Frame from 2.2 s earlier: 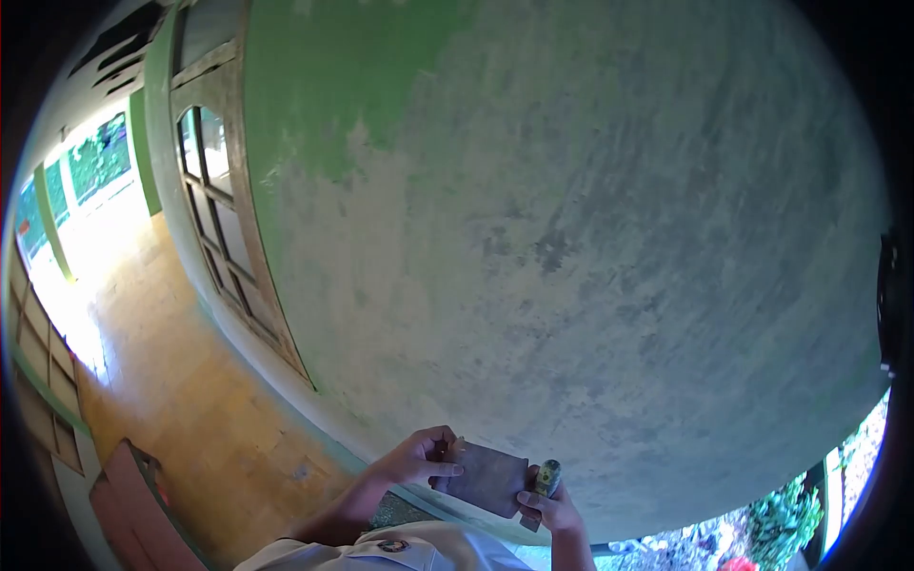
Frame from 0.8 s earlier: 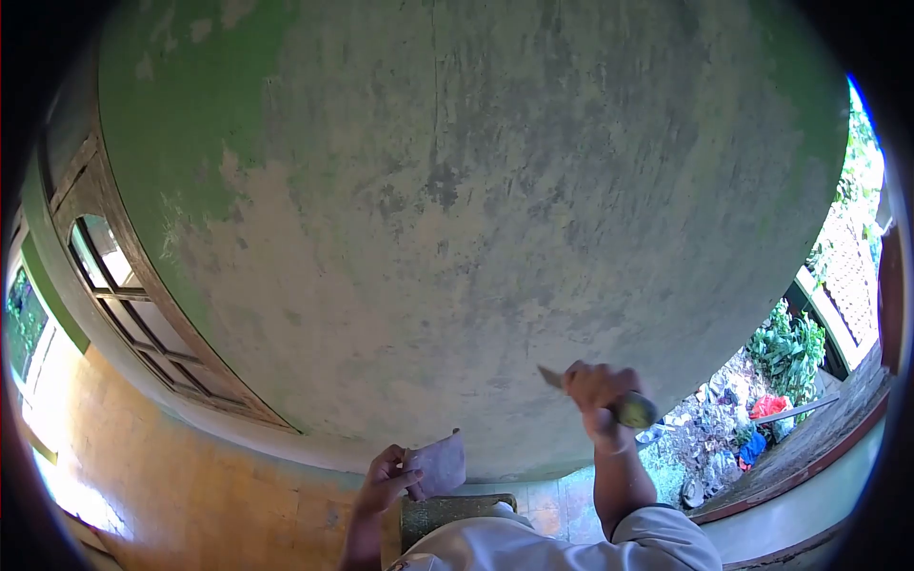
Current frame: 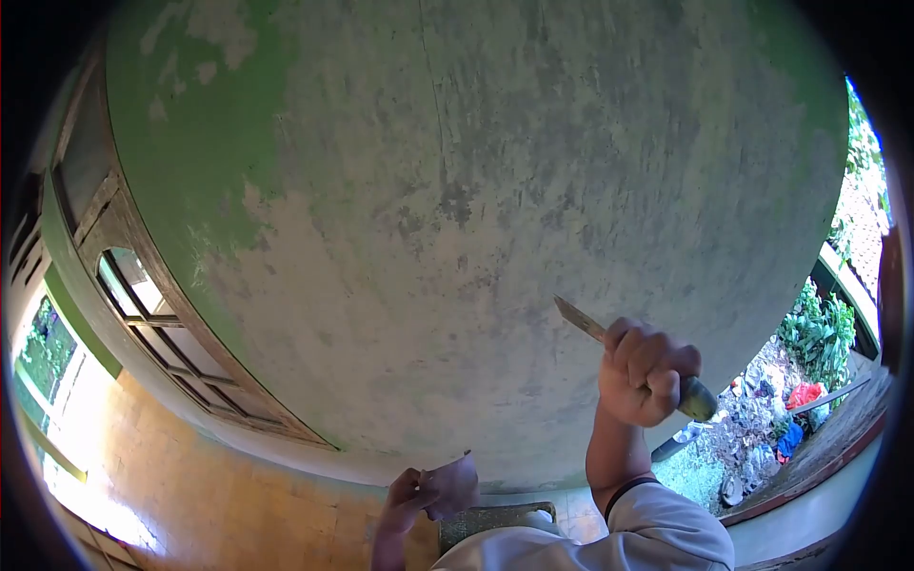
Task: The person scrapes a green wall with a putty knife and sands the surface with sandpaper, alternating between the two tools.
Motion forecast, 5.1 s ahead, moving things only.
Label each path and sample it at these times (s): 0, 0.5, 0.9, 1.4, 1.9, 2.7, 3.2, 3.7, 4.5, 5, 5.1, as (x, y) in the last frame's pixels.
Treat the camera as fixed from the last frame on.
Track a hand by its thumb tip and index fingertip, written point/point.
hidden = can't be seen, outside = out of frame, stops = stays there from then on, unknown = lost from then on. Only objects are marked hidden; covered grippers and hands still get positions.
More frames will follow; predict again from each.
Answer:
putty knife with dark green handle: (640, 360) (621, 335) (628, 342) (495, 450) (487, 472) (484, 454) (513, 465) (523, 463) (545, 456) (605, 449) (616, 447)
sheet of sandpaper: (450, 487) (450, 488) (444, 489) (444, 494) (445, 484) (430, 471) (446, 472) (458, 463) (484, 461) (178, 164) (178, 108)
left hand: (435, 492)/(426, 484) (435, 492)/(425, 485) (429, 493)/(419, 484) (434, 506)/(423, 488) (426, 495)/(419, 470) (405, 477)/(392, 465) (413, 483)/(399, 468) (429, 464)/(414, 456) (444, 458)/(444, 423) (206, 178)/(189, 145) (204, 111)/(191, 86)
right hand: (660, 370)/(647, 372) (648, 333)/(641, 343) (652, 346)/(642, 354) (481, 466)/(469, 455) (473, 490)/(464, 484) (466, 469)/(468, 462) (486, 468)/(491, 463) (498, 464)/(501, 459) (528, 461)/(529, 456) (590, 443)/(593, 436) (602, 442)/(605, 436)

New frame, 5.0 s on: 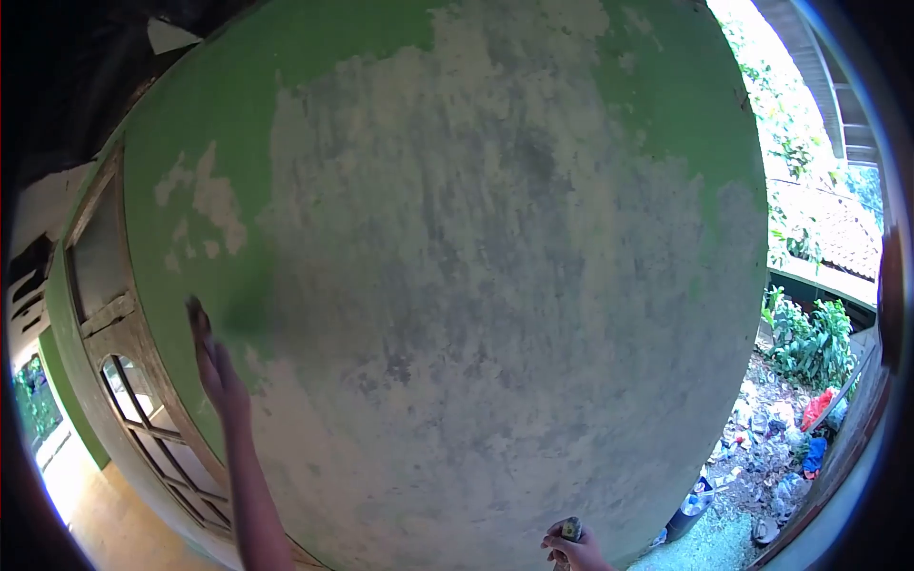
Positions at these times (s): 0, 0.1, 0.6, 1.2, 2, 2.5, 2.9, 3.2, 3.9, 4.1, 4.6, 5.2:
putty knife with dark green handle: (567, 541) (578, 537) (625, 526) (681, 556) (619, 548) (571, 500) (567, 497) (567, 497) (570, 500) (588, 541) outside outside
sheet of sandpaper: (199, 325) (193, 277) (479, 91) (701, 379) (573, 222) (196, 325) (279, 468) (234, 454) (429, 372) (544, 355) (711, 344) (670, 460)
left hand: (220, 342)/(206, 312) (213, 285)/(202, 260) (548, 139)/(512, 87) (692, 420)/(706, 380) (602, 288)/(588, 228) (254, 321)/(205, 298) (327, 465)/(282, 458) (258, 438)/(231, 440) (517, 400)/(439, 362) (605, 399)/(559, 345) (707, 394)/(718, 349) (651, 478)/(670, 465)
right hand: (551, 538)/(553, 532) (562, 535)/(565, 530) (612, 517)/(615, 512) (683, 537)/(685, 537) (620, 526)/(626, 526) (594, 463)/(579, 478) (594, 461)/(574, 474) (594, 461)/(574, 475) (581, 473)/(570, 481) (596, 515)/(586, 523) outside outside

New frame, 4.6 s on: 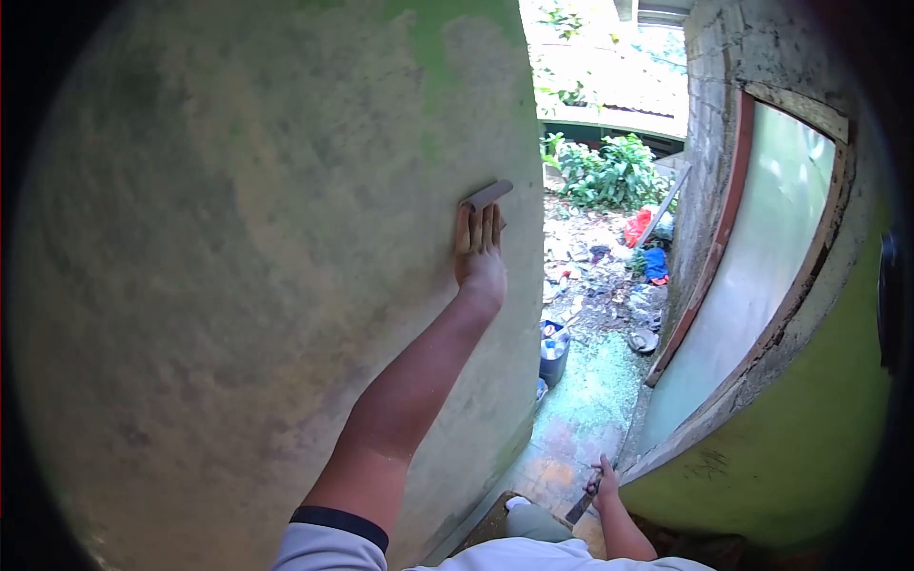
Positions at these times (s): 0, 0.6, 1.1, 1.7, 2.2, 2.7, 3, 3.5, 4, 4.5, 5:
putty knife with dark green handle: (591, 491) (617, 482) (546, 464) (446, 459) (446, 472) (261, 569) (129, 570) hidden hidden hidden (105, 548)
sheet of sandpaper: (486, 204) (499, 337) (397, 494) (126, 518) (165, 512) outside outside stops
left hand: (503, 260)/(497, 207) (489, 364)/(502, 341) (411, 516)/(401, 493) (162, 497)/(118, 507) (209, 487)/(157, 499) outside/(342, 570) outside outside stops
right hand: (603, 456)/(594, 467) (627, 452)/(619, 463) (544, 425)/(539, 437) (430, 441)/(438, 445) (435, 453)/(441, 456) outside/(267, 553) unknown

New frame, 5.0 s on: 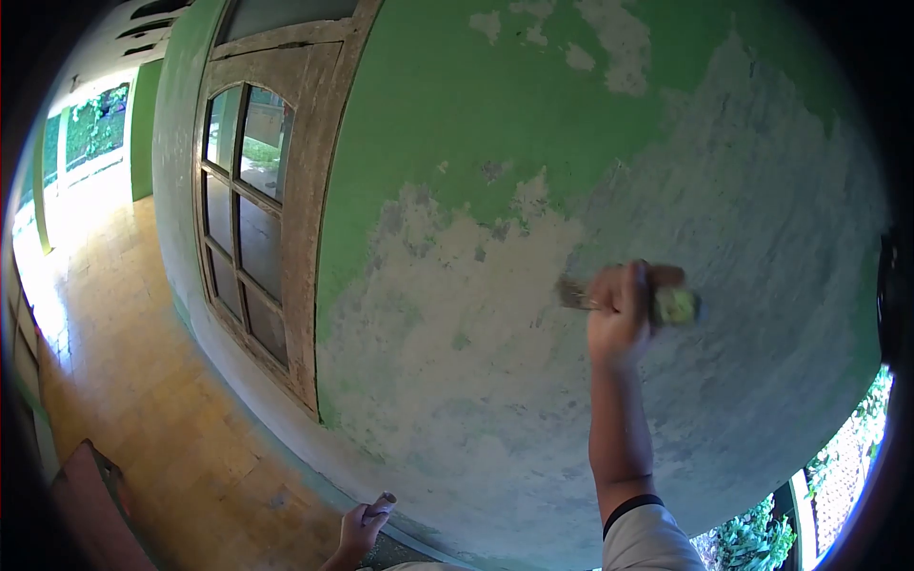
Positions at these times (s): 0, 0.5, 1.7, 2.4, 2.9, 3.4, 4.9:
putty knife with dark green handle: (628, 300) (652, 284) (656, 230) (683, 247) (687, 214) (677, 199) (708, 216)
sheet of sandpaper: (380, 507) (381, 508) (375, 512) (363, 511) (375, 517) (377, 521) (377, 531)
left hand: (384, 517)/(376, 518) (386, 518)/(378, 520) (379, 521)/(373, 524) (368, 510)/(370, 507) (381, 523)/(374, 526) (382, 530)/(374, 533) (385, 539)/(379, 540)
right hand: (634, 269)/(648, 285) (654, 247)/(671, 269) (656, 184)/(675, 207) (678, 181)/(690, 208) (681, 154)/(694, 185) (683, 145)/(693, 177) (698, 145)/(704, 181)

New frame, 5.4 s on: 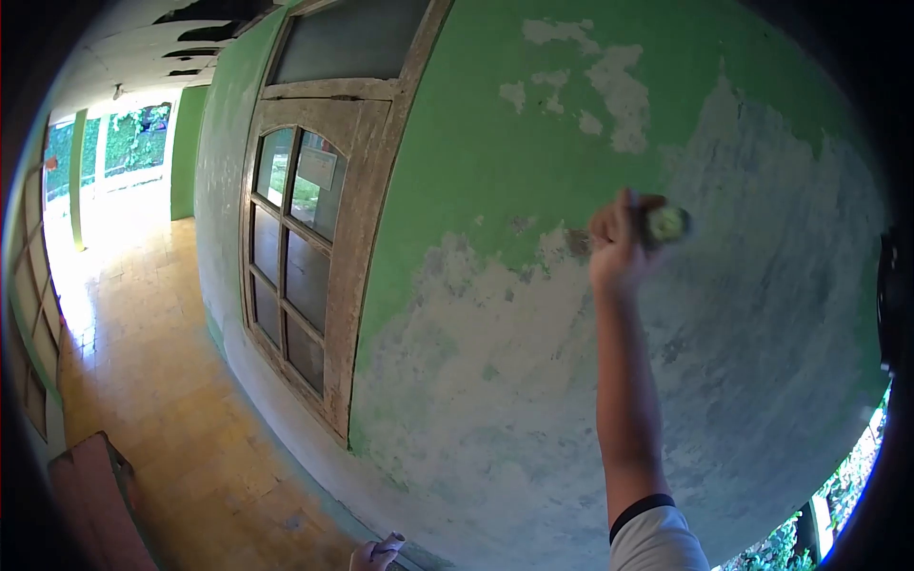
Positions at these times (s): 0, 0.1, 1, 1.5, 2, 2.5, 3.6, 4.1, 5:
putty knife with dark green handle: (627, 233) (652, 239) (448, 516) (449, 525) (467, 518) (475, 467) (562, 453) (532, 386) (515, 247)
sheet of sandpaper: (388, 547) (386, 546) (432, 568) (461, 547) (542, 542) (667, 499) (663, 511) (661, 510) (664, 499)
left hand: (397, 540)/(393, 546) (394, 538)/(392, 546) (437, 546)/(443, 557) (457, 527)/(463, 531) (478, 522)/(480, 526) (479, 482)/(468, 462) (571, 478)/(552, 423) (544, 382)/(543, 363) (460, 217)/(500, 238)
right hand: (629, 193)/(636, 212) (645, 191)/(651, 210) (456, 523)/(460, 515) (477, 552)/(475, 534) (550, 546)/(552, 531) (677, 504)/(680, 487) (672, 514)/(677, 495) (668, 514)/(676, 493) (678, 500)/(677, 484)

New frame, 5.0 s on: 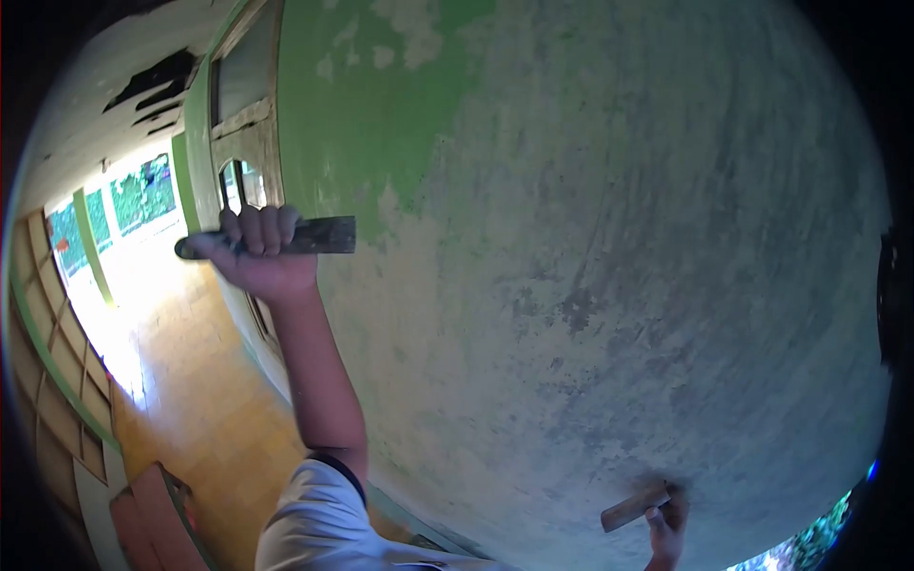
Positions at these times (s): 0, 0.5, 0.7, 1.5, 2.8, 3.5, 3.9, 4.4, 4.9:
putty knife with dark green handle: (269, 240) (295, 237) (314, 225) (290, 224) (288, 220) (287, 215) (319, 209) (303, 199) (492, 505)
sheet of sandpaper: (636, 507) (637, 506) (637, 506) (637, 506) (640, 505) (639, 503) (641, 504) (636, 503) (529, 510)
left hand: (186, 245)/(238, 242) (245, 227)/(276, 247) (267, 214)/(295, 233) (256, 222)/(272, 240) (264, 201)/(279, 223) (252, 203)/(267, 225) (297, 185)/(306, 211) (282, 189)/(292, 214) (508, 528)/(527, 514)
right hand: (652, 512)/(659, 485) (652, 513)/(664, 482) (654, 506)/(662, 484) (656, 503)/(668, 479) (657, 507)/(666, 484) (656, 505)/(667, 484) (657, 505)/(667, 484) (651, 504)/(662, 485) (533, 521)/(537, 506)

